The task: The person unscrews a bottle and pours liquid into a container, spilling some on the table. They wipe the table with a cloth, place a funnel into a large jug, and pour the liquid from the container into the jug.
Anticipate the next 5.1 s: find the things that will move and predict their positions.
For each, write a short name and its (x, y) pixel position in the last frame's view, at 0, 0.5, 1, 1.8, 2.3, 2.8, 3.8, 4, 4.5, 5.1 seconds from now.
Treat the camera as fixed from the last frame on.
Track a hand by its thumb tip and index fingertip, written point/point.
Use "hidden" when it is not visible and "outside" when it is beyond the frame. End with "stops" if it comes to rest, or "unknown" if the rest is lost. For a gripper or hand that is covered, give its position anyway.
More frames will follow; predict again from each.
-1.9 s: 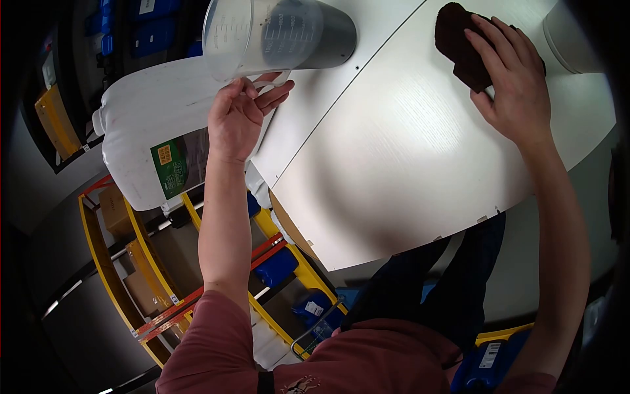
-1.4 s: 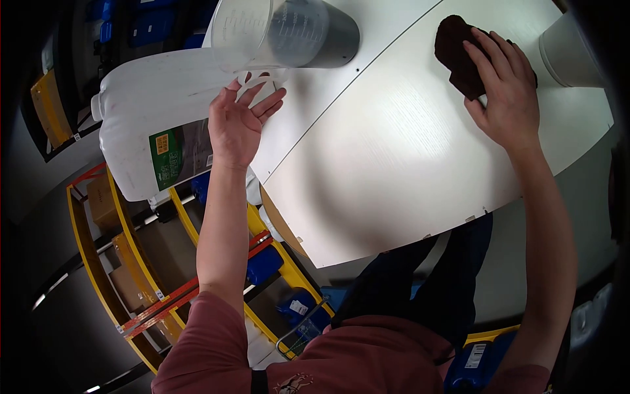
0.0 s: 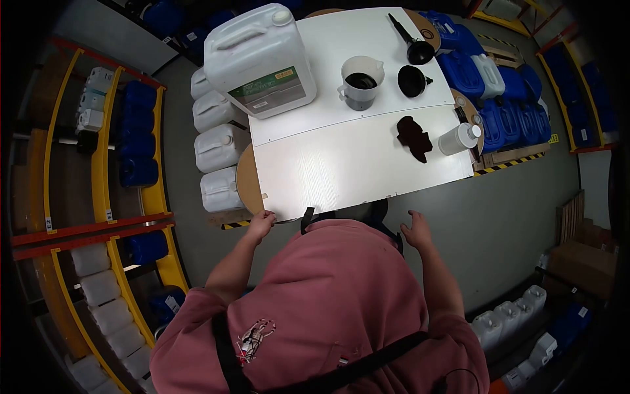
large white plastic jerrycan: (261, 63) (261, 63) (259, 63) (258, 160) (269, 161) stops
white jerrycan screw cap: (282, 17) (282, 17) (283, 21) (284, 131) (299, 145) (297, 143) (289, 148) (295, 142) (293, 143) (290, 144)
left hand: (274, 216)/(274, 216) (221, 51)/(216, 37) (251, 41)/(243, 35) (242, 160)/(229, 148) (255, 168)/(244, 156) stops
right hand: (402, 226)/(411, 211) (407, 241)/(415, 231) (407, 277)/(415, 271) (379, 173)/(382, 154) (298, 162)/(305, 129) (285, 159)/(305, 138) (270, 159)/(285, 129) (286, 158)/(312, 147) (274, 165)/(268, 149) (287, 152)/(297, 123)

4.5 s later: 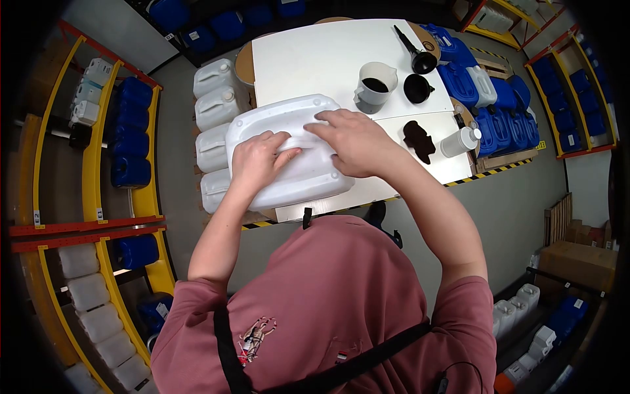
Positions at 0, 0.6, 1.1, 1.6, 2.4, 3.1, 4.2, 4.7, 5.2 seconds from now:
white jerrycan screw cap: (331, 132) (329, 133) (330, 136) (355, 137) (391, 138) (439, 175) (437, 164) stops
left hand: (299, 151)/(286, 140) (300, 152)/(286, 141) (300, 153)/(286, 142) (300, 152)/(288, 142) (300, 151)/(286, 139) (313, 130)/(302, 122) (322, 289)/(316, 286) (336, 270)/(330, 269) (340, 264)/(335, 263)
right hand: (322, 148)/(317, 132) (330, 138)/(341, 112) (346, 141)/(334, 125) (323, 141)/(345, 134) (382, 147)/(399, 120) (437, 176)/(448, 170) (410, 237)/(414, 228) (388, 256)/(389, 247) (387, 255)/(387, 248)

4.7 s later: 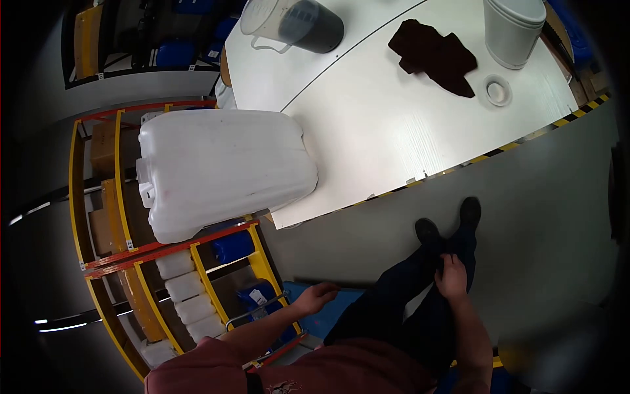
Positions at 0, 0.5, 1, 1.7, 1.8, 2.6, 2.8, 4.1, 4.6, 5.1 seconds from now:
wide black short-spout funnel: outside outside outside outside outside (393, 1) (401, 11) (161, 117) (163, 119) (160, 147)
left hand: (335, 293)/(337, 288) (344, 285)/(346, 280) (340, 283)/(344, 280) (294, 289)/(301, 286) (289, 286)/(297, 283) (255, 280)/(265, 274) (212, 295)/(225, 290) (106, 213)/(104, 189) (114, 201)/(115, 198) (122, 202)/(118, 196)
right hand: (439, 272)/(443, 256) (439, 269)/(443, 256) (440, 267)/(443, 255) outside outside outside outside (67, 158)/(77, 135) (75, 180)/(84, 121) (92, 217)/(76, 167)

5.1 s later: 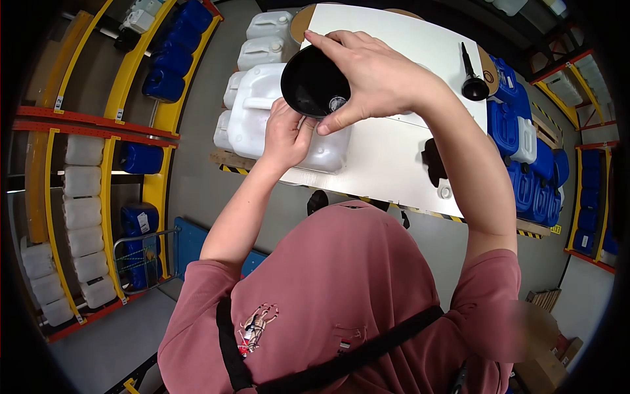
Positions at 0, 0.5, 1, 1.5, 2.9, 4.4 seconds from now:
wide black short-spout funnel: (317, 84) (322, 89) (294, 106) (253, 136) (262, 151) (269, 122)
dark brown cloth: (432, 162) (435, 156) (437, 150) (472, 126) (394, 151) (444, 150)
left hand: (313, 115)/(318, 109) (313, 124)/(317, 108) (296, 132)/(294, 105) (289, 153)/(276, 129) (286, 151)/(267, 127) (274, 139)/(279, 118)
right hand: (331, 120)/(317, 33) (329, 127)/(338, 34) (435, 158)/(453, 140) (472, 126)/(481, 128) (396, 160)/(392, 147) (390, 107)/(394, 106)

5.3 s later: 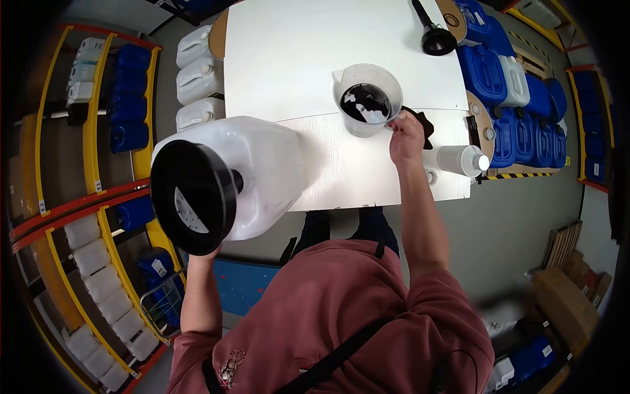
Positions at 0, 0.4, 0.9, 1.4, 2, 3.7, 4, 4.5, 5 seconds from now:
wide black short-spout funnel: (195, 196) (211, 177) (209, 172) (206, 176) stops
clear plastic measuring jug: (368, 99) (386, 101) (369, 106) (350, 102) (348, 97) (349, 108) (325, 128) (320, 132) (319, 131)
left hand: (212, 219)/(207, 197) (206, 210)/(205, 195) (205, 207)/(204, 198) (203, 210)/(204, 203) stops
right hand: (396, 121)/(399, 128) (441, 127)/(444, 137) (446, 160)/(439, 176) (376, 138)/(409, 176) (362, 112)/(413, 158) (321, 143)/(418, 195) (285, 183)/(386, 236) (277, 199)/(379, 256) (261, 192)/(370, 259)

